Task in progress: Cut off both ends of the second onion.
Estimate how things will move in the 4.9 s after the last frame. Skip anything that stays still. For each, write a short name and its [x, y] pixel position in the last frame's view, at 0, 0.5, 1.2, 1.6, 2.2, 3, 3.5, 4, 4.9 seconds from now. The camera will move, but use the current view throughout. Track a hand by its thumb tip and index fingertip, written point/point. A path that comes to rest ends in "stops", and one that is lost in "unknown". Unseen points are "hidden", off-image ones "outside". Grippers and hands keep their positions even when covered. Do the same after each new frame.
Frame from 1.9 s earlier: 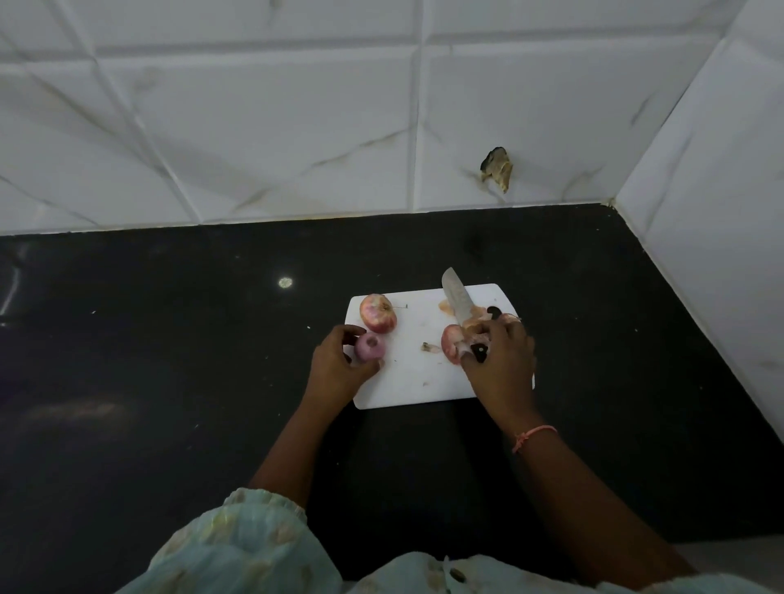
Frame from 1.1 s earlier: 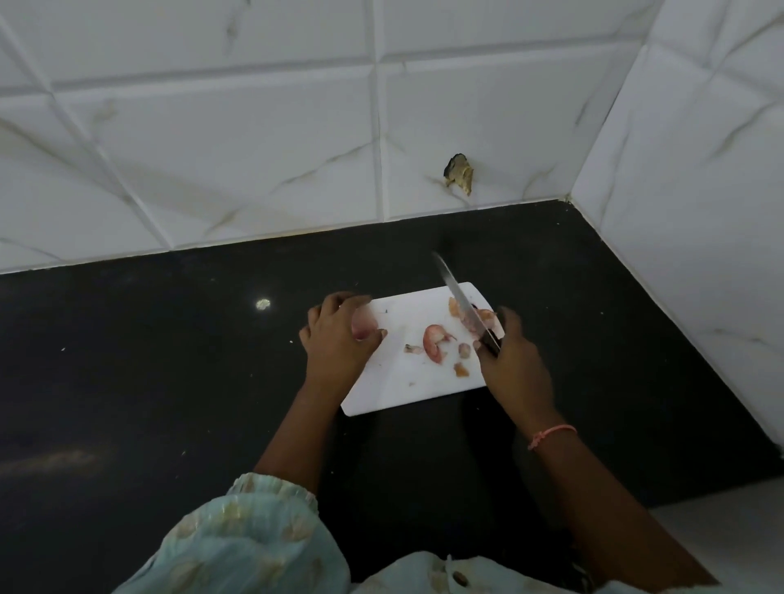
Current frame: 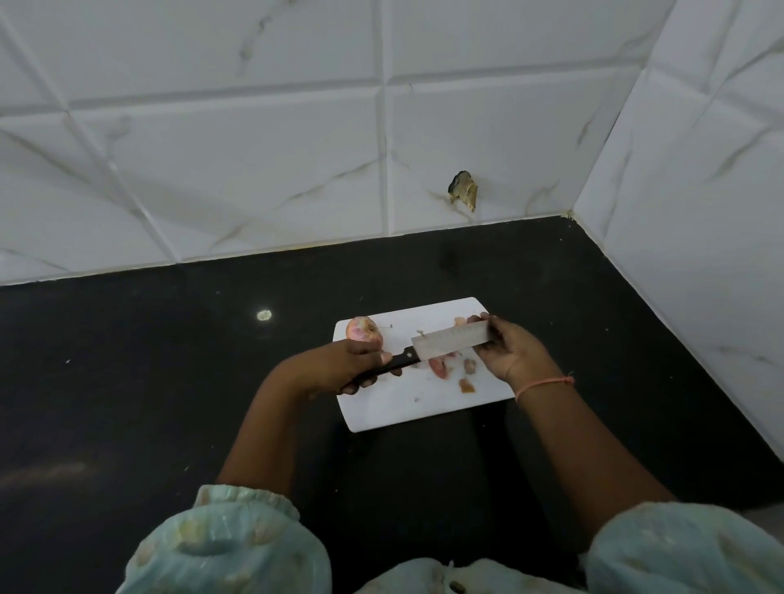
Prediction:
black-handled kitchen knife: [423, 349] [397, 319] [398, 302] [401, 301] [405, 299] [406, 299] [408, 299] [435, 277] [460, 336]
pile of onion peels: [453, 365] [453, 365] [470, 346] [509, 322] [514, 323] [538, 330] [533, 329] [539, 333] [539, 333]
left hand: [387, 353]/[398, 372] [363, 331]/[370, 330] [383, 327]/[380, 313] [384, 325]/[382, 311] [388, 325]/[384, 313] [390, 323]/[386, 311] [390, 323]/[386, 312] [407, 315]/[414, 306] [382, 348]/[376, 313]
right hand: [487, 321]/[481, 321] [492, 337]/[487, 333] [417, 358]/[415, 325] [483, 335]/[483, 307] [457, 349]/[469, 313] [476, 363]/[495, 327] [544, 366]/[545, 333] [452, 328]/[443, 329] [461, 357]/[466, 376]

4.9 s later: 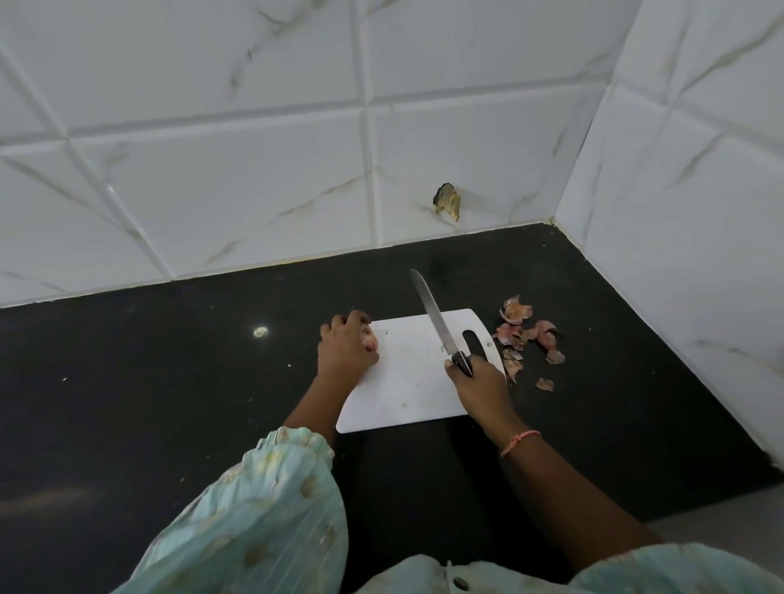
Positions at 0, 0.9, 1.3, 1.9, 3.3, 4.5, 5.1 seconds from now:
black-handled kitchen knife: [447, 339] [462, 351] [446, 362] [435, 351] [441, 361] [465, 363] [460, 344]
larger pinkish-red onion: [368, 339] [419, 355] [419, 354] [416, 343] [419, 343] [421, 348] [405, 346]
onion end scrap: hidden hidden hidden hidden hidden [449, 348] [458, 332]
left hand: [373, 354]/[366, 320] [408, 343]/[415, 338] [415, 341]/[415, 342] [421, 334]/[414, 342] [424, 334]/[417, 345] [435, 359]/[417, 334] [400, 336]/[403, 335]
right hand: [449, 359]/[454, 378] [464, 367]/[464, 384] [448, 375]/[455, 388] [442, 373]/[451, 374] [446, 379]/[457, 389] [468, 378]/[477, 390] [462, 357]/[469, 369]

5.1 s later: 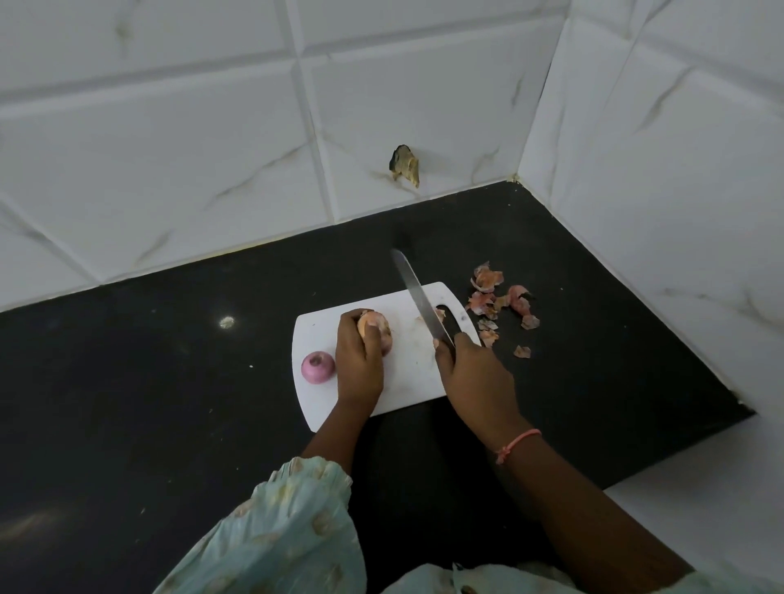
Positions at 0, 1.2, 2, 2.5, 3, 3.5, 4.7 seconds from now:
black-handled kitchen knife: [434, 323] [390, 320] [396, 329] [402, 341] [406, 346] [467, 351] [417, 347]
right hand: [437, 338]/[445, 349] [399, 356]/[408, 350] [405, 371]/[409, 363] [404, 376]/[409, 371] [412, 375]/[416, 375] [461, 373]/[473, 380] [417, 364]/[428, 373]

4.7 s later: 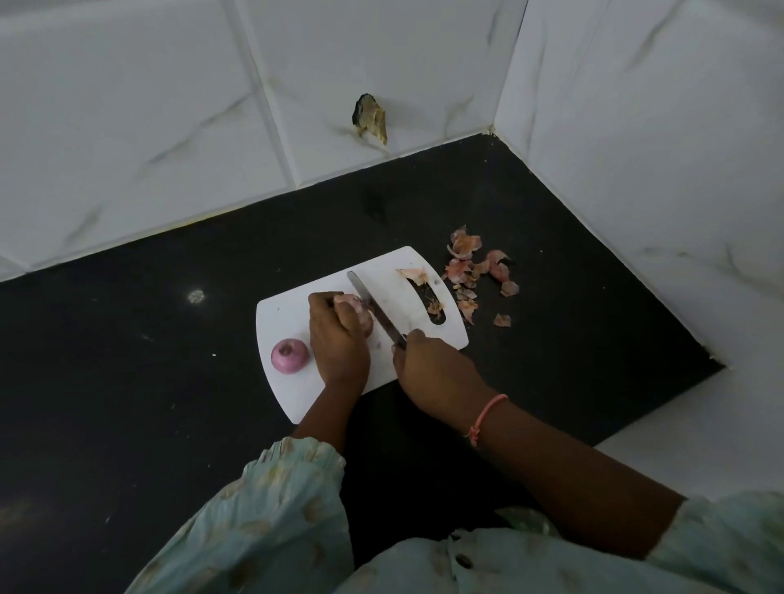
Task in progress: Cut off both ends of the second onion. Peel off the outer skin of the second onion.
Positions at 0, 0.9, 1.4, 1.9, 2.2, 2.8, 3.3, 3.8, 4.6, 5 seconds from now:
black-handled kitchen knife: [392, 332] [404, 320] [329, 287] stops
larger pinkish-red onion: [355, 315] [370, 319] [373, 306] [359, 300] [361, 297] [362, 299] [354, 285] [370, 289] [424, 262] [356, 267]
left hand: [335, 299]/[341, 301] [355, 298]/[362, 298] [347, 290]/[363, 304] [343, 299]/[357, 277] [337, 296]/[354, 276] [346, 282]/[382, 302] [333, 277]/[356, 281] [332, 266]/[341, 295] [419, 264]/[416, 249] [360, 251]/[375, 255]
right hand: [394, 343]/[407, 351] [419, 333]/[421, 317] [367, 321]/[365, 291] [375, 274]/[360, 272] [382, 260]/[366, 263] [446, 263]/[444, 250] [349, 279]/[343, 269] [373, 256]/[362, 289] [418, 273]/[430, 234] [372, 257]/[363, 248]

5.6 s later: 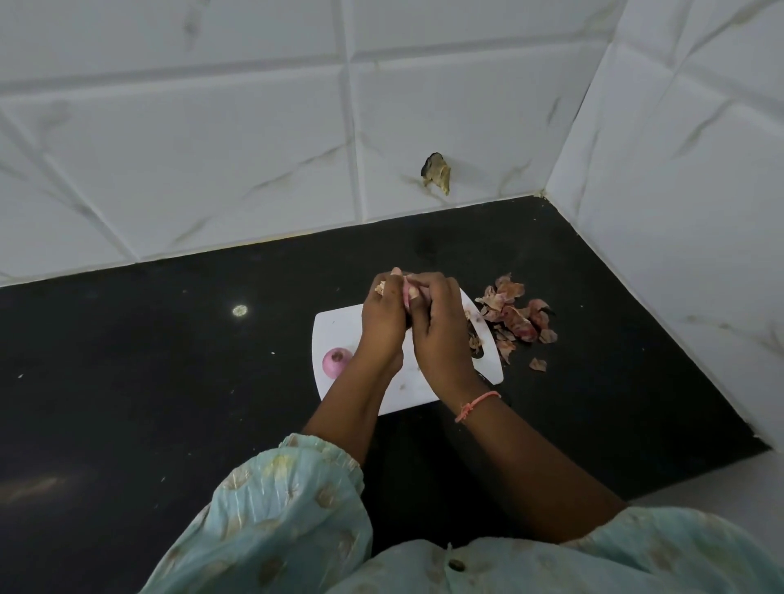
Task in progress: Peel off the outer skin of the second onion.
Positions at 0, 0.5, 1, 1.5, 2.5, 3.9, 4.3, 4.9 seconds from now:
larger pinkish-red onion: [413, 294] [418, 295] [433, 305] [417, 307] [414, 302] [444, 311] [445, 313] [429, 300]
small pink onion segment: hidden hidden hidden hidden hidden [384, 303] [391, 325] [400, 357]
left hand: [396, 274]/[411, 279] [382, 261]/[420, 268] [402, 282]/[416, 304] [427, 310]/[413, 293] [413, 307]/[413, 283] [393, 310]/[390, 289] [406, 341]/[400, 317] [410, 302]/[424, 304]
right hand: [415, 289]/[409, 277] [412, 291]/[422, 267] [460, 293]/[430, 295] [445, 292]/[453, 286] [420, 290]/[417, 280] [439, 308]/[432, 306] [441, 307]/[439, 298] [438, 300]/[447, 293]

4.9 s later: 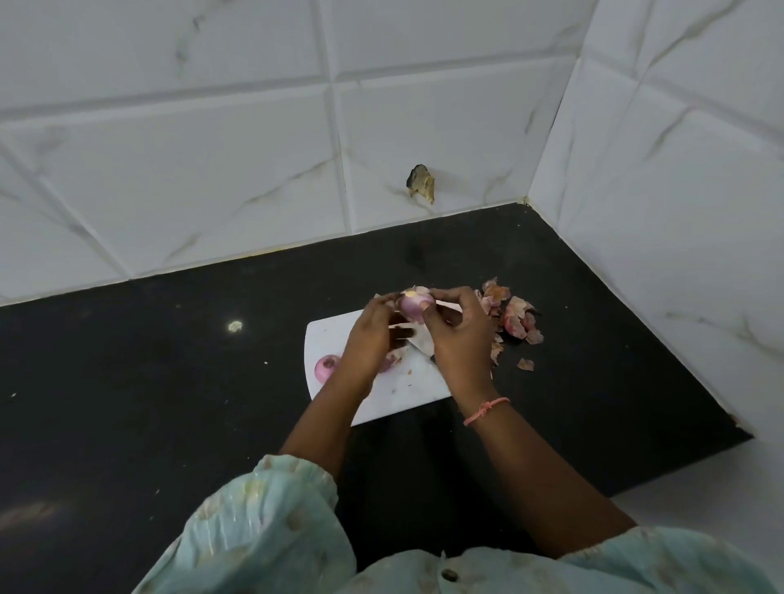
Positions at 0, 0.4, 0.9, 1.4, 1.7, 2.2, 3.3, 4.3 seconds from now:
larger pinkish-red onion: [415, 304] [391, 306] [389, 308] [400, 306] [400, 305] [404, 310] [397, 305] [393, 309]
left hand: [397, 307]/[411, 308] [381, 279]/[395, 292] [378, 288]/[401, 293] [387, 283]/[409, 310] [387, 279]/[413, 297] [395, 286]/[422, 315] [387, 288]/[410, 302] [378, 288]/[410, 294]
right hand: [423, 303]/[431, 296] [398, 311]/[397, 305] [399, 304]/[398, 300] [474, 305]/[468, 281] [411, 310]/[413, 302] [410, 305]/[414, 304] [410, 307]/[407, 303] [397, 308]/[398, 297]

